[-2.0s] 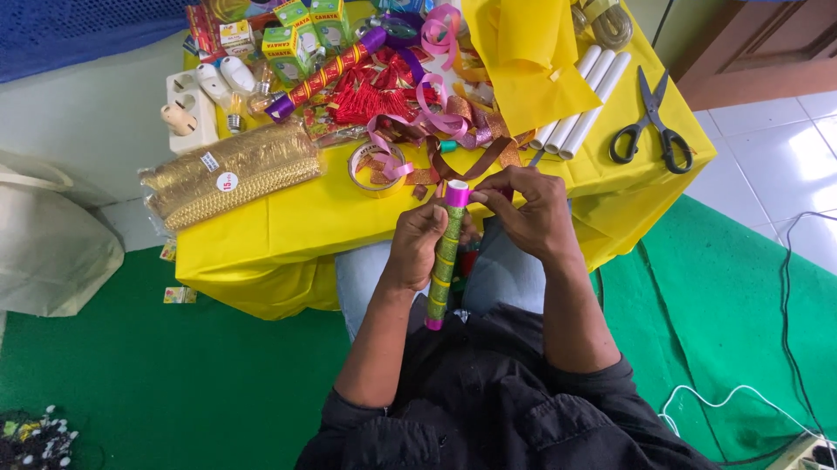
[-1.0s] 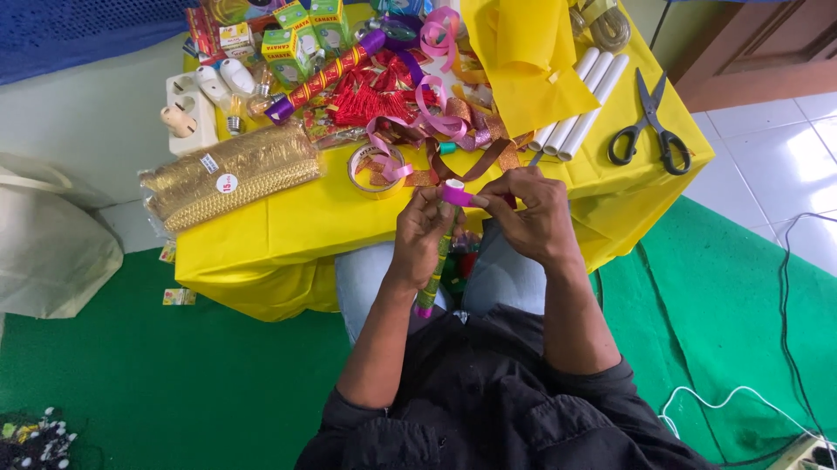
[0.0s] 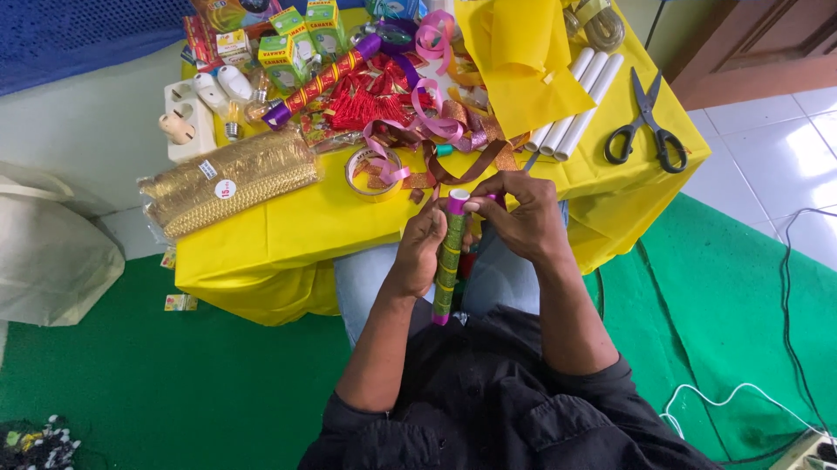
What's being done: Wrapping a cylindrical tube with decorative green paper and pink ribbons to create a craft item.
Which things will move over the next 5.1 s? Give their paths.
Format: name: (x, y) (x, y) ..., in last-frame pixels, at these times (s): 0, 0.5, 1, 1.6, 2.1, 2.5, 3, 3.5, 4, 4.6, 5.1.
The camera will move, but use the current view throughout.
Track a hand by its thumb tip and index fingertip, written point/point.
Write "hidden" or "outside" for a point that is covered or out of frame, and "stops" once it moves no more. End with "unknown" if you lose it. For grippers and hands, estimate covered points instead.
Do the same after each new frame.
green-wrapped tube with pink ends and yellow spiral ribbon: (450, 257) (442, 262) (444, 250) (446, 256) (451, 245) (450, 253) (450, 261) (446, 251) (433, 211) (435, 198) (434, 199)
left hand: (439, 210)/(466, 211) (435, 206)/(452, 204) (444, 213)/(454, 199) (441, 216)/(451, 203) (432, 218)/(460, 216) (433, 229)/(459, 201) (422, 210)/(468, 236) (393, 187)/(444, 182) (361, 152)/(403, 130) (410, 170)/(417, 151) (417, 179)/(422, 151)
right hand: (473, 202)/(474, 199) (472, 204)/(468, 198) (468, 205)/(466, 198) (462, 212)/(460, 196) (451, 223)/(456, 199) (438, 231)/(446, 188) (442, 212)/(428, 191) (484, 190)/(458, 180) (458, 219)/(446, 194) (449, 223)/(444, 190) (446, 225)/(444, 190)

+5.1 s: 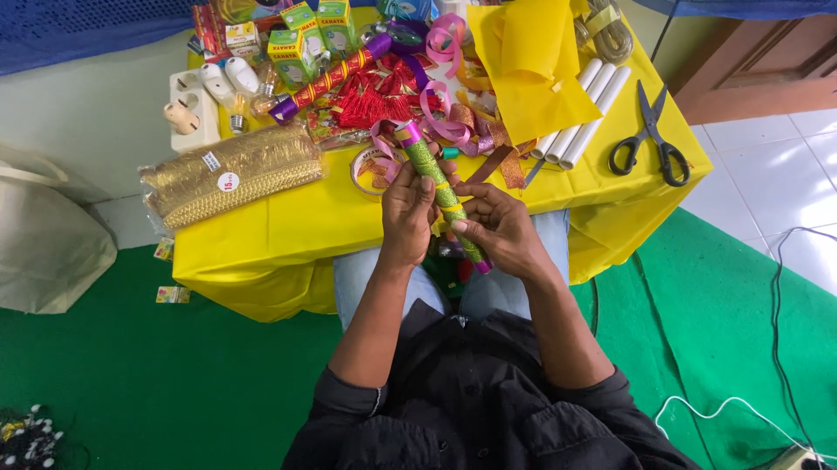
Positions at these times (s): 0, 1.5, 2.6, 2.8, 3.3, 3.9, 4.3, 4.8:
green-wrapped tube with pink ends and yellow spiral ribbon: (445, 198) (430, 189) (419, 185) (423, 183) (417, 185) (416, 188) (417, 189) (424, 194)
left hand: (430, 178)/(435, 150) (421, 185)/(421, 161) (448, 206)/(405, 157) (456, 212)/(412, 159) (439, 205)/(411, 164) (427, 201)/(412, 164) (421, 198)/(415, 164) (433, 206)/(430, 173)
right hand: (455, 226)/(454, 191) (478, 202)/(469, 182) (460, 232)/(455, 205) (458, 233)/(454, 205) (452, 236)/(454, 207) (453, 234)/(456, 207) (453, 236)/(456, 210) (453, 227)/(455, 212)

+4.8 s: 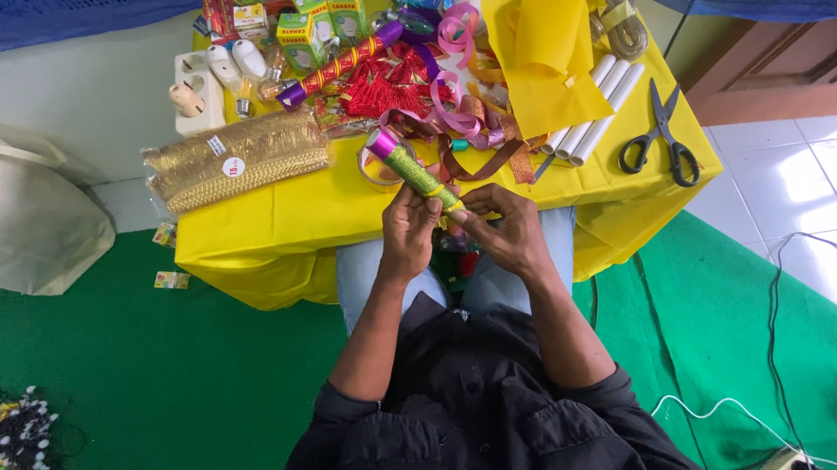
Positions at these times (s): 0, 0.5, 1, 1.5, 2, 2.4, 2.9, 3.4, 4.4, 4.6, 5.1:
green-wrapped tube with pink ends and yellow spiral ribbon: (430, 187) (427, 186) (409, 180) (404, 179) (418, 183) (426, 185) (421, 189) (420, 187) (330, 155) (342, 155) (384, 163)
left hand: (440, 199)/(437, 166) (440, 205)/(430, 163) (413, 190)/(408, 155) (412, 190)/(404, 158) (421, 198)/(418, 163) (422, 197)/(417, 164) (429, 199)/(418, 167) (433, 201)/(424, 168) (325, 160)/(308, 140) (339, 161)/(324, 142) (382, 174)/(373, 150)
right hand: (459, 221)/(461, 206) (456, 220)/(463, 201) (465, 217)/(460, 201) (484, 197)/(462, 198) (466, 223)/(457, 210) (464, 226)/(454, 206) (466, 222)/(459, 201) (459, 229)/(452, 201) (516, 183)/(482, 167) (500, 162)/(481, 145) (480, 139)/(459, 136)

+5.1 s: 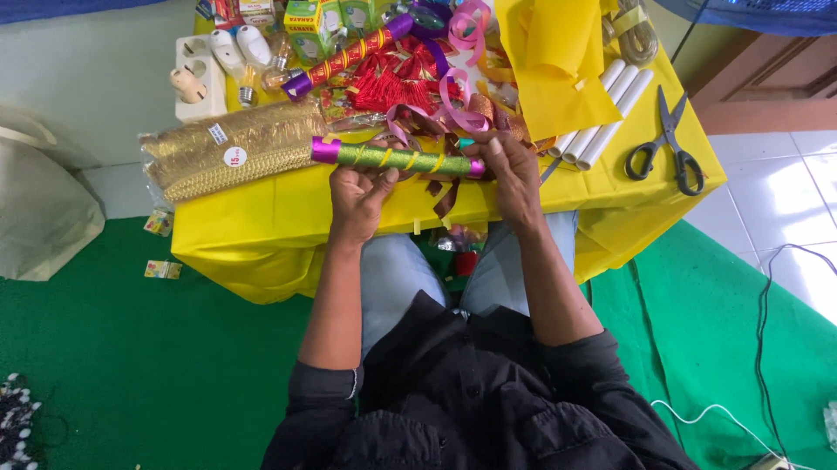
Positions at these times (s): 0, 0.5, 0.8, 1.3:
left hand: (395, 170)/(386, 145) (397, 169)/(384, 143) (394, 169)/(381, 142) (363, 167)/(329, 135)
right hand: (496, 140)/(474, 136) (453, 183)/(452, 161) (445, 190)/(444, 165) (453, 182)/(454, 159)

